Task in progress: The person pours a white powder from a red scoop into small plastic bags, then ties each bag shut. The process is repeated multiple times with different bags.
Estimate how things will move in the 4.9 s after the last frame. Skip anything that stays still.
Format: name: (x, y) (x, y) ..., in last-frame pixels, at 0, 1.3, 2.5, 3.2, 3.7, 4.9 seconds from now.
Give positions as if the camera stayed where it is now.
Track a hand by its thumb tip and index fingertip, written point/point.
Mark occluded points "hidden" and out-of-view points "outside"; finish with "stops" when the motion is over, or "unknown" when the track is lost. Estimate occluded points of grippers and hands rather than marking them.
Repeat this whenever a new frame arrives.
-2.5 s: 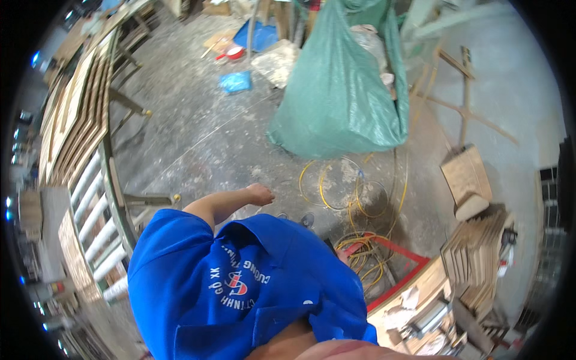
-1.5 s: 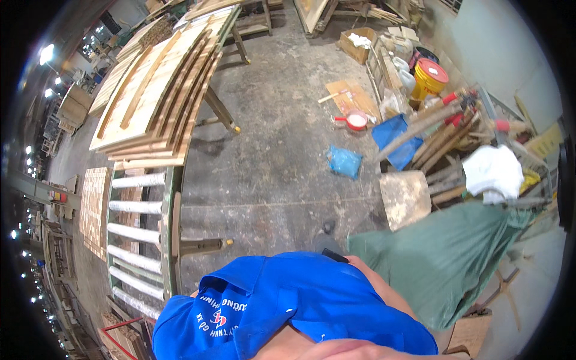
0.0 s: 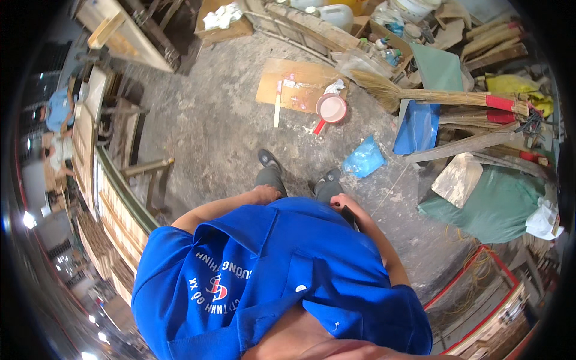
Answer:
small clear plastic bag: hidden hidden (309, 84) (301, 77) (295, 68) (310, 71)
left hand: (276, 204)/(279, 197) (321, 103)/(320, 102) (303, 59)/(315, 74) (293, 66)/(293, 68) (283, 57)/(289, 57) (309, 78)/(305, 66)
right hand: (329, 208)/(332, 204) (357, 167)/(360, 168) (320, 87)/(322, 88) (308, 86)/(311, 80) (324, 82)/(320, 78) (307, 81)/(311, 83)

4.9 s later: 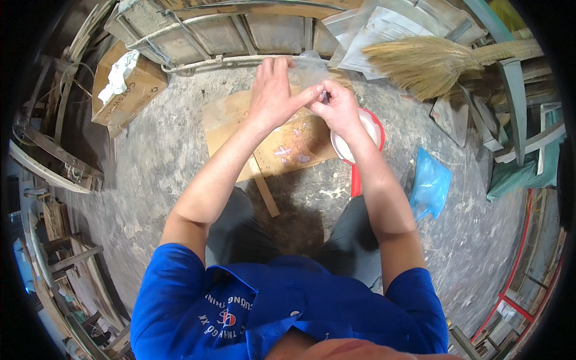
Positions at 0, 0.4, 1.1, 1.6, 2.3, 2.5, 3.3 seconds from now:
small clear plastic bag: (309, 72) (306, 94) (315, 91) (308, 93) (321, 97) (319, 78) (318, 97)
left hand: (316, 89)/(290, 64) (301, 86)/(295, 72) (296, 59)/(305, 70) (297, 74)/(303, 79) (323, 88)/(330, 95) (321, 87)/(327, 95) (312, 79)/(318, 87)
right hand: (307, 101)/(320, 102) (309, 106)/(322, 106) (346, 76)/(335, 84) (335, 80)/(330, 75) (320, 86)/(312, 91) (328, 71)/(316, 71) (316, 106)/(314, 82)

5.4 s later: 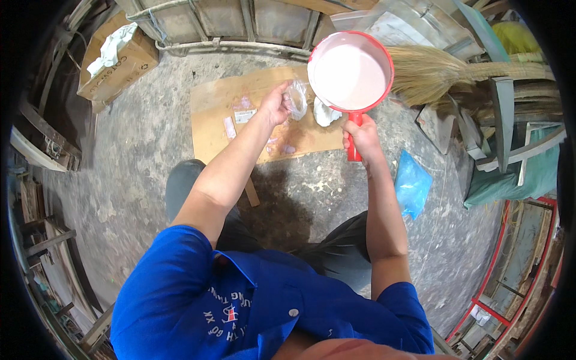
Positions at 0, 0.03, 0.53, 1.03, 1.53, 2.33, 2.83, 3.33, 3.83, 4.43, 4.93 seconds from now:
red plastic scoop: (351, 74) (353, 74) (333, 69) (346, 82) (368, 68) (355, 69) stops
small clear plastic bag: (296, 99) (298, 100) (279, 102) (283, 106) (291, 102) (300, 96) (304, 97) stops
left hand: (287, 83)/(293, 82) (288, 83)/(294, 82) (281, 81)/(287, 86) (276, 84)/(281, 86) (283, 85)/(290, 83) (288, 79)/(297, 78) (295, 80)/(301, 81) stops
right hand: (344, 123)/(349, 122) (345, 123)/(349, 122) (331, 124)/(335, 123) (332, 125)/(332, 124) (350, 117)/(355, 115) stops

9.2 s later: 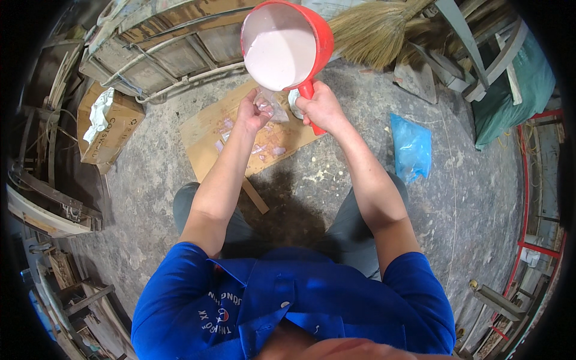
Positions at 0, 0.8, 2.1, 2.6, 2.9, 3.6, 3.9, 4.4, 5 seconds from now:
red plastic scoop: (287, 48) (292, 47) (291, 54) (292, 58) (307, 53) (325, 110) (321, 120) stops
small clear plastic bag: (272, 106) (272, 103) (270, 98) (271, 97) (288, 101) (252, 106) (246, 107) (263, 114) (274, 108)
left hand: (256, 88)/(264, 88) (255, 86)/(261, 85) (245, 79)/(252, 78) (253, 76)/(260, 75) (271, 81)/(281, 82) (238, 86)/(244, 90) (230, 87)/(239, 87) (258, 89)/(267, 93) (262, 85)/(272, 86)
right hand: (299, 100)/(301, 91) (300, 98)/(301, 93) (295, 103)/(297, 99) (294, 103)/(296, 101) (301, 97)/(301, 94) (312, 139)/(314, 140) (318, 153)/(320, 154) (289, 112)/(279, 109) (291, 106)/(280, 101)

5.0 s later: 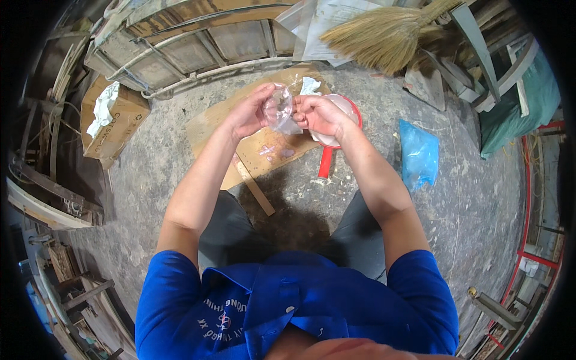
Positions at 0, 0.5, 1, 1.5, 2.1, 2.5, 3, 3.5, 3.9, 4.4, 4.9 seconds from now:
small clear plastic bag: (284, 111) (281, 108) (295, 110) (348, 102) (392, 142) (380, 170) (349, 170) (355, 170) (358, 167) (355, 161) (355, 160)
small orange-tipped spatula: hidden hidden hidden hidden hidden (427, 181) (415, 181) (418, 183) stops
left hand: (272, 86)/(283, 88) (264, 89)/(263, 90) (284, 93)/(289, 90) (347, 94)/(347, 78) (387, 123)/(387, 134) (375, 155)/(383, 162) (348, 169)/(340, 179) (355, 170)/(342, 167) (361, 158)/(350, 162) (360, 167)/(346, 166) (358, 169)/(344, 167)
right hand: (301, 109)/(290, 104) (298, 106)/(298, 102) (325, 99)/(322, 91) (361, 97)/(358, 93) (398, 138)/(398, 137) (388, 177)/(386, 174) (407, 186)/(408, 187) (413, 184)/(413, 186) (414, 189)/(414, 192) (419, 186)/(417, 189) (415, 188)/(410, 186)

